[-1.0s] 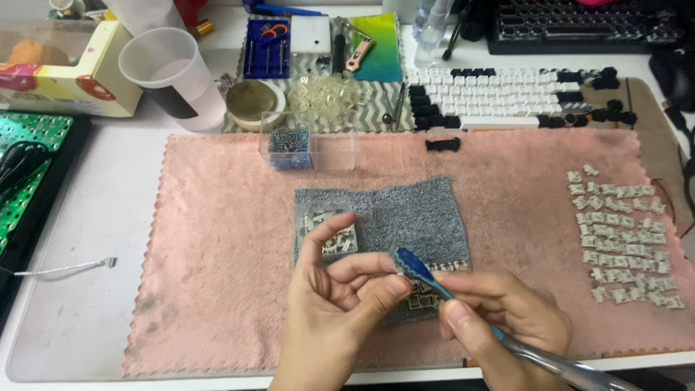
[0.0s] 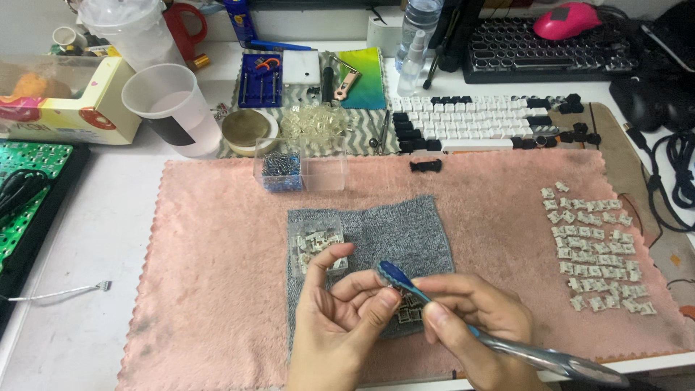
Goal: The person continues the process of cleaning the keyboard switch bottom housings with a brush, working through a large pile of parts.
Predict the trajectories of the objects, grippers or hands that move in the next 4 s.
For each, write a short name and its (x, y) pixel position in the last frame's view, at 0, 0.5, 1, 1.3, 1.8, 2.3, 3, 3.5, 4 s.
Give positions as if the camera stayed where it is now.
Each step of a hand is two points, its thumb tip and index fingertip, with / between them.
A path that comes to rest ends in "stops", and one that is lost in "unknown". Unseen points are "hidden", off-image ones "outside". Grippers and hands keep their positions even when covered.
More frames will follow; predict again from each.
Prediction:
small white switch bottom housing: (392, 286) (384, 285) (377, 280) (380, 279) (376, 280) (375, 276) (386, 287) stops
left hand: (390, 299)/(351, 250) (381, 297)/(343, 251) (380, 297)/(337, 249) (380, 295)/(335, 248) (376, 293)/(331, 246) (378, 291)/(333, 239) (386, 300)/(343, 248) (385, 300)/(341, 247) (390, 302)/(351, 247)

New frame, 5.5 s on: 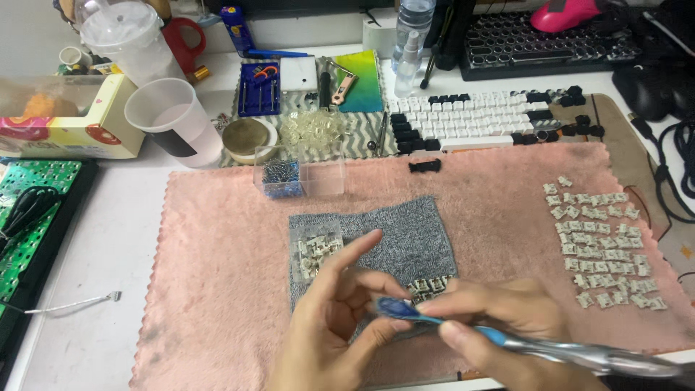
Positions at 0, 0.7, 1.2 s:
small white switch bottom housing: (389, 314) (395, 311) (389, 300)
left hand: (403, 316)/(375, 231) (405, 324)/(380, 250) (400, 320)/(385, 276)
right hand: (451, 331)/(424, 314) (447, 325)/(422, 310) (451, 312)/(429, 293)

